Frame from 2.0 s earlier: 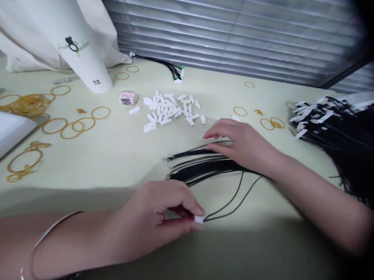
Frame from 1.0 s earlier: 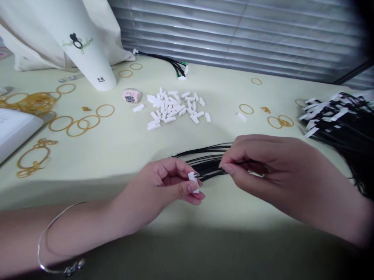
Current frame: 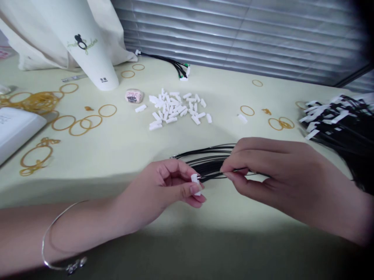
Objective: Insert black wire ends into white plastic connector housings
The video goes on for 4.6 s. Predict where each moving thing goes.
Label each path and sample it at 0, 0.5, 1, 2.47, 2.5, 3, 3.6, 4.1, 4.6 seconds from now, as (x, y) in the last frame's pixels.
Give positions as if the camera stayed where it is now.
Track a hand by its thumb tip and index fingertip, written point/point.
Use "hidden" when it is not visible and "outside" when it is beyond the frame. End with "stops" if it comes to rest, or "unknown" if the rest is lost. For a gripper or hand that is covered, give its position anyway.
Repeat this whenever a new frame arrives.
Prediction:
white plastic connector housing: (196, 183) (207, 235) (205, 224) (195, 180) (195, 180) (196, 183) (195, 184) (195, 185) (195, 187)
thin black wire: (219, 174) (245, 232) (239, 225) hidden hidden hidden hidden hidden hidden
small bunch of black wires: hidden hidden (180, 153) (210, 190) (210, 191) (211, 193) (208, 194) (208, 195) (203, 199)
left hand: (203, 188)/(197, 183) (207, 232)/(209, 236) (208, 230)/(207, 228) (201, 182)/(198, 178) (201, 183)/(198, 178) (204, 186)/(198, 180) (203, 186)/(197, 182) (203, 187)/(197, 184) (203, 192)/(197, 187)
right hand: (231, 172)/(229, 179) (210, 175)/(202, 169) (187, 149)/(186, 154) (222, 192)/(223, 204) (222, 192)/(224, 204) (228, 196)/(229, 207) (224, 198)/(222, 209) (225, 198)/(224, 209) (218, 201)/(222, 215)

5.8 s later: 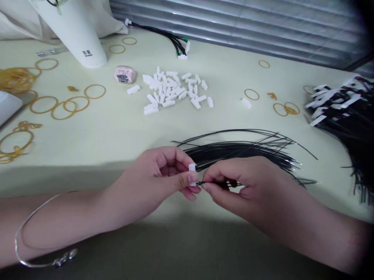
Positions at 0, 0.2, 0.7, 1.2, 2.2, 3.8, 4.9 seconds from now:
white plastic connector housing: (192, 173) (192, 176) (193, 173) (193, 175) (194, 178) hidden (203, 204)
small bunch of black wires: (200, 183) (199, 186) (204, 182) (208, 183) (202, 188) (266, 238) (256, 235)
left hand: (203, 177)/(194, 172) (204, 181)/(194, 175) (203, 176)/(192, 172) (202, 177)/(195, 175) (205, 181)/(197, 177) (196, 259)/(192, 263) (199, 207)/(218, 199)
right hand: (212, 187)/(205, 197) (211, 188)/(205, 199) (215, 180)/(209, 189) (223, 183)/(217, 189) (210, 187)/(209, 199) (303, 236)/(284, 192) (194, 145)/(189, 148)

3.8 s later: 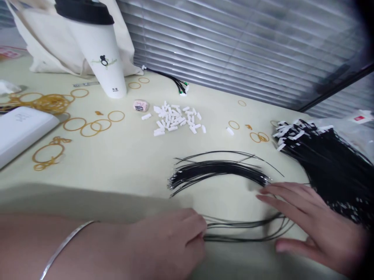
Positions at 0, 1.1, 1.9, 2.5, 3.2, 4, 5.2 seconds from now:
white plastic connector housing: hidden (201, 206) (195, 184) (195, 185) (194, 188) (194, 184) (200, 204)
small bunch of black wires: (245, 231) (236, 224) (231, 213) (235, 216) (237, 221) (235, 217) (234, 231)
small bunch of black wires: hidden (190, 159) (205, 182) (204, 182) (200, 184) (200, 179) (221, 198)
left hand: (196, 252)/(192, 258) (198, 207)/(211, 202) (200, 185)/(201, 179) (200, 186)/(201, 180) (200, 190)/(201, 184) (199, 185)/(200, 179) (199, 205)/(202, 205)
right hand: (276, 236)/(258, 199) (194, 161)/(190, 163) (217, 187)/(217, 197) (216, 185)/(214, 195) (206, 186)/(205, 196) (207, 180)/(206, 187) (193, 158)/(191, 158)

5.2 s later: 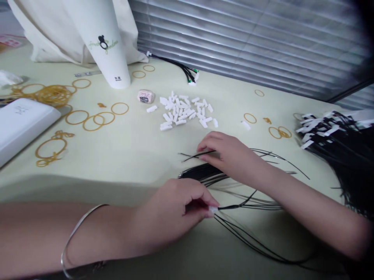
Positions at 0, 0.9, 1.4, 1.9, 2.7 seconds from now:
white plastic connector housing: (213, 210) (208, 184) (206, 187) (213, 203) (208, 184)
small bunch of black wires: (257, 247) (241, 208) (218, 197) (258, 240) (224, 198)
small bunch of black wires: (240, 205) (218, 179) (212, 180) (240, 197) (219, 180)
thin black wire: (203, 152) (219, 181) (213, 186) (237, 203) hidden
thin black wire: hidden hidden hidden (193, 156) (219, 192)
left hand: (212, 211)/(216, 210) (214, 184)/(212, 179) (212, 188)/(211, 183) (214, 207)/(218, 205) (214, 185)/(212, 178)
right hand: (205, 156)/(201, 155) (232, 180)/(231, 188) (219, 186)/(218, 195) (194, 158)/(193, 154) (234, 194)/(241, 208)

